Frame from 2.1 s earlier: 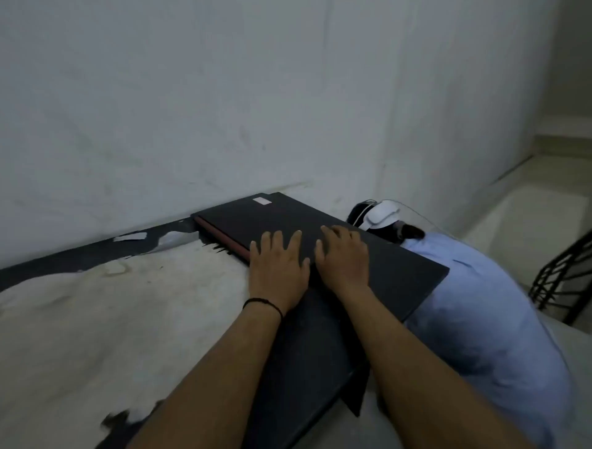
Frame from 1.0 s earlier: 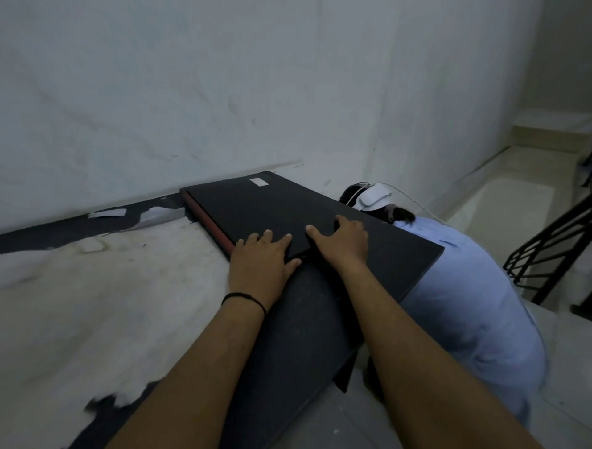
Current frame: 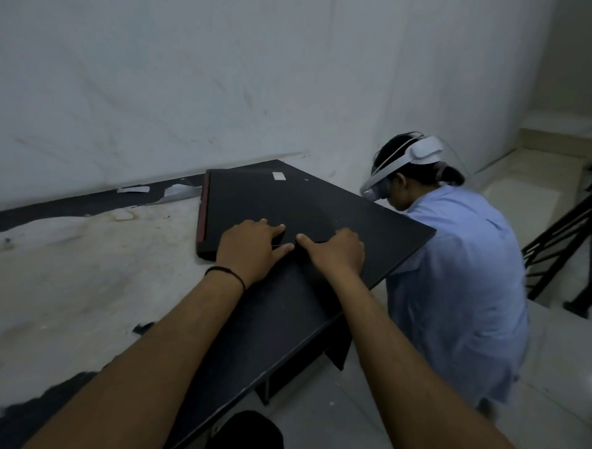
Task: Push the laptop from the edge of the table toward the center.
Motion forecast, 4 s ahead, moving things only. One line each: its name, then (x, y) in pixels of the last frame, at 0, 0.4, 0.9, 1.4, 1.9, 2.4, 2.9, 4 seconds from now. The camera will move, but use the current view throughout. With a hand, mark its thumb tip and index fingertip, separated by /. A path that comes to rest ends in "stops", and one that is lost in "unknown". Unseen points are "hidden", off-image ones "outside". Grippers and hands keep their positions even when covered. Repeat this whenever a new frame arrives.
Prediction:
black laptop with red hinge: (254, 206) (249, 210) (247, 212) (224, 219) (215, 219) (208, 227) (217, 240) (223, 247)
left hand: (290, 245)/(279, 225) (311, 261)/(278, 232) (316, 253)/(294, 221) (290, 260)/(269, 246) (300, 220)/(280, 210) (296, 220)/(280, 208) (300, 248)/(294, 220) (286, 264)/(282, 232)
right hand: (297, 235)/(332, 238) (317, 224)/(317, 247) (314, 225)/(311, 225) (288, 226)/(292, 239) (294, 195)/(300, 204) (293, 187)/(302, 183) (314, 211)/(324, 205) (361, 235)/(357, 221)

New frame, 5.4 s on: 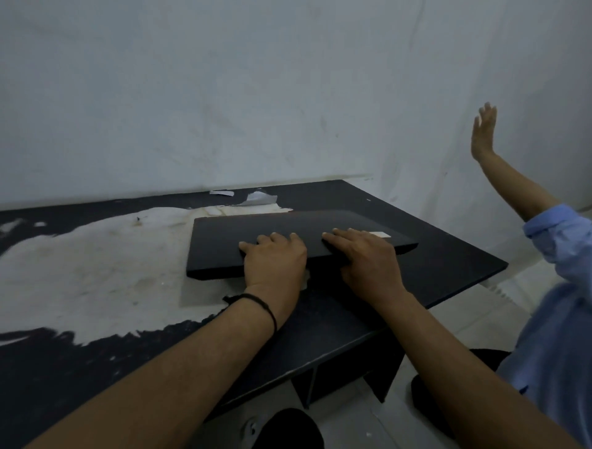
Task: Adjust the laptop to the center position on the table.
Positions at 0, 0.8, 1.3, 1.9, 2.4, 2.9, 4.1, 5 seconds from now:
black laptop with red hinge: (291, 237) (98, 267) (83, 278) (83, 283) (82, 286) (81, 286) (72, 295) (68, 343)
left hand: (274, 261)/(282, 230) (59, 322)/(72, 264) (45, 333)/(61, 277) (105, 345)/(80, 292) (99, 343)/(71, 305) outside outside outside
right hand: (345, 266)/(326, 237) (174, 292)/(150, 268) (146, 326)/(135, 286) (116, 345)/(136, 283) (111, 336)/(141, 289) (163, 293)/(228, 264) (164, 319)/(210, 290) (212, 328)/(256, 334)

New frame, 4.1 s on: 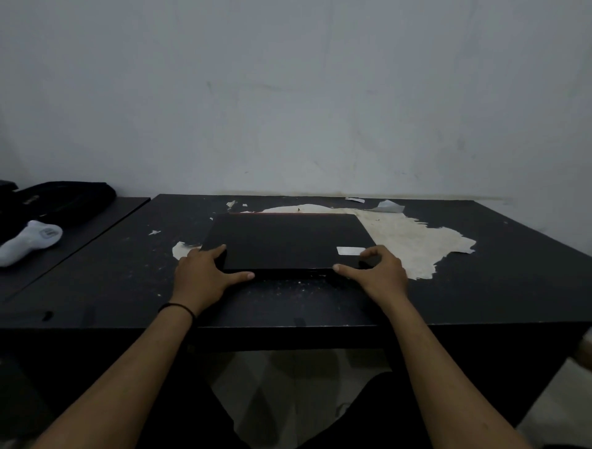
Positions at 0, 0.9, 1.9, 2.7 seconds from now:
black laptop with red hinge: (288, 240) (295, 259) stops
left hand: (257, 274)/(225, 246) (248, 302)/(220, 270) (253, 309)/(223, 273) (281, 287)/(273, 274)
right hand: (334, 266)/(360, 258) (367, 276)/(396, 289) (370, 290)/(383, 283) (318, 295)/(320, 282)

